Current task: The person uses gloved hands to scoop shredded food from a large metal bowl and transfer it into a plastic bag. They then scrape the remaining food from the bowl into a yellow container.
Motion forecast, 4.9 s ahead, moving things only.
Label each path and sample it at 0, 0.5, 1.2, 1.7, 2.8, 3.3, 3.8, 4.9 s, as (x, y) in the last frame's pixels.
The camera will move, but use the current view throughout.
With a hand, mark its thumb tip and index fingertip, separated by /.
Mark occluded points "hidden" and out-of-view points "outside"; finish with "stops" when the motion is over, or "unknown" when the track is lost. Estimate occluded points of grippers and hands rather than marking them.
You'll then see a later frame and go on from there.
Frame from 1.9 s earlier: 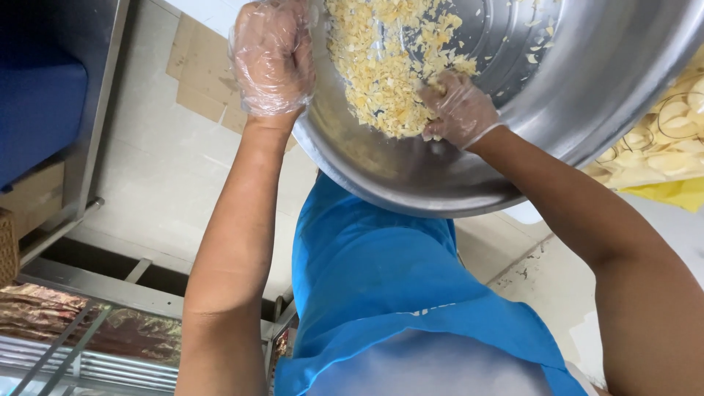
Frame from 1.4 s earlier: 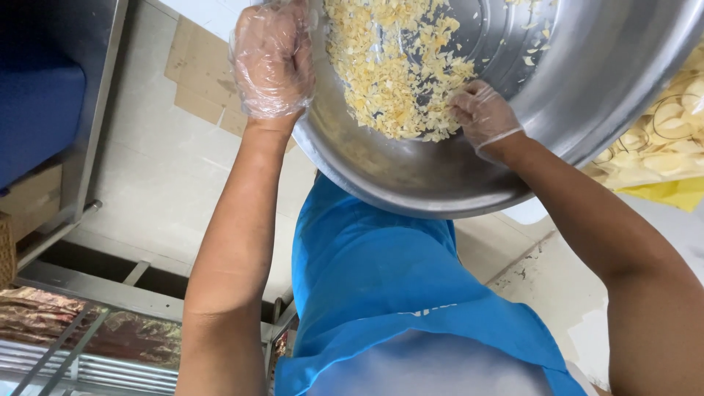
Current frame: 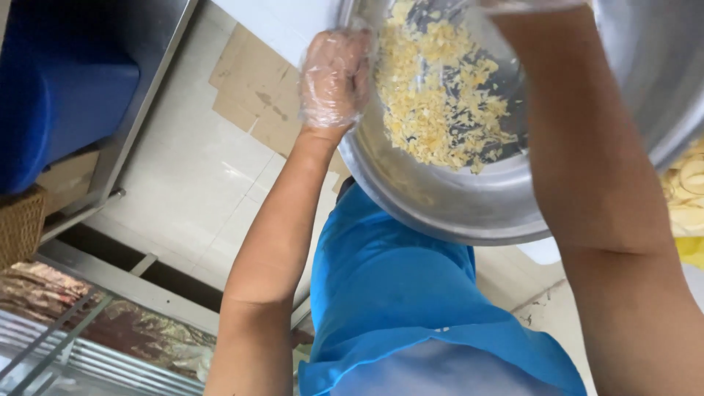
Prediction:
large metal bowl: (512, 88) (522, 104) (519, 98) (515, 76) (527, 56) (526, 47) (517, 60) (513, 99)
shredded food: (435, 93) (435, 93) (435, 93) (435, 93) (435, 93) (423, 82) (435, 117) (460, 145)
left hand: (345, 58)/(364, 32) (355, 55)/(364, 46) (349, 60)/(356, 58) (347, 52)/(362, 27) (347, 47)/(371, 30) (350, 44)/(368, 29) (351, 44)/(367, 30) (356, 50)/(370, 36)
right hand: (446, 18)/(434, 43) (455, 165)/(463, 139) (484, 141)/(479, 134) (501, 27)/(500, 10) (562, 38)/(604, 24) outside (466, 76)/(488, 27) (508, 128)/(511, 122)

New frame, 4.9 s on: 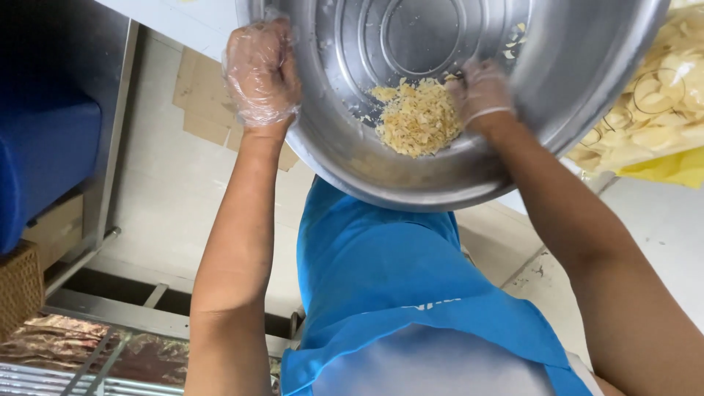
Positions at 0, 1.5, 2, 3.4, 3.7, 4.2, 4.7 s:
large metal bowl: (445, 61) (462, 13) (459, 10) (450, 62) (448, 57) (481, 48) (481, 48)
shredded food: (418, 117) (387, 126) (379, 123) (396, 130) (363, 115) (379, 130) (390, 123)
left hand: (278, 44)/(288, 27) (285, 44)/(291, 37) (286, 46)/(292, 43) (285, 58)/(295, 49) (281, 61)/(295, 35) outside outside
right hand: (462, 90)/(465, 84) (379, 140)/(397, 115) (382, 145)/(388, 119) (403, 117)/(430, 87) (358, 136)/(365, 116) (392, 129)/(385, 123) (412, 104)/(413, 104)

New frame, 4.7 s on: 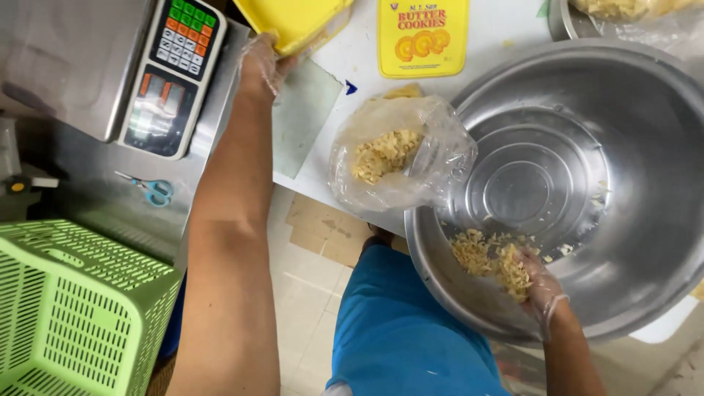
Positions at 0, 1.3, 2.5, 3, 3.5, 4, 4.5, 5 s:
yellow plastic container: (292, 18) (524, 333) (370, 336) (356, 336) (358, 341) (376, 336) (441, 333) (456, 337)
shredded food: (493, 262) (519, 345) (397, 325) (386, 326) (391, 325) (406, 320) (460, 333) (467, 340)
left hand: (274, 35)/(277, 37) (499, 382)/(484, 395) outside outside outside outside outside outside
right hand: (516, 253)/(513, 249) (560, 333)/(550, 326) (476, 229)/(471, 215) (514, 297)/(496, 279) (511, 289)/(484, 270) (459, 237)/(452, 235) (562, 328)/(551, 319) (578, 265)/(575, 266)

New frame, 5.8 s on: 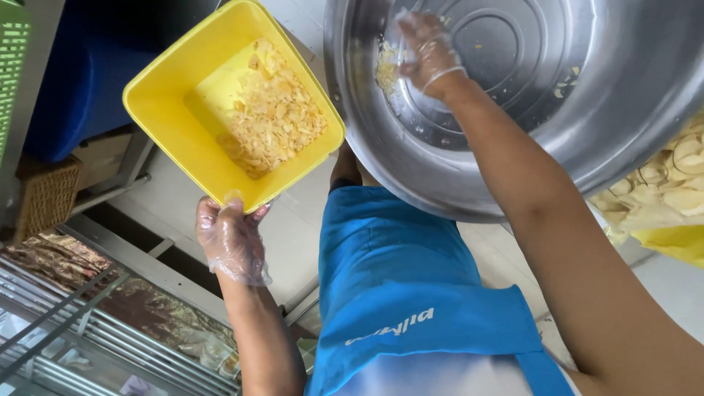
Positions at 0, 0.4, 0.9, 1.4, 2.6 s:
yellow plastic container: (234, 107) (236, 103) (284, 100) (260, 122) (241, 139)
shredded food: (273, 113) (272, 109) (304, 105) (290, 131) (275, 149)
left hand: (239, 204)/(228, 204) (235, 194)/(228, 193) (270, 188)/(264, 192) (256, 212)/(250, 217) (241, 221)/(234, 221)
right hand: (398, 71)/(393, 27) (402, 127)/(398, 115) (439, 69)/(444, 56) (457, 59)/(455, 54) (425, 151)/(419, 142)

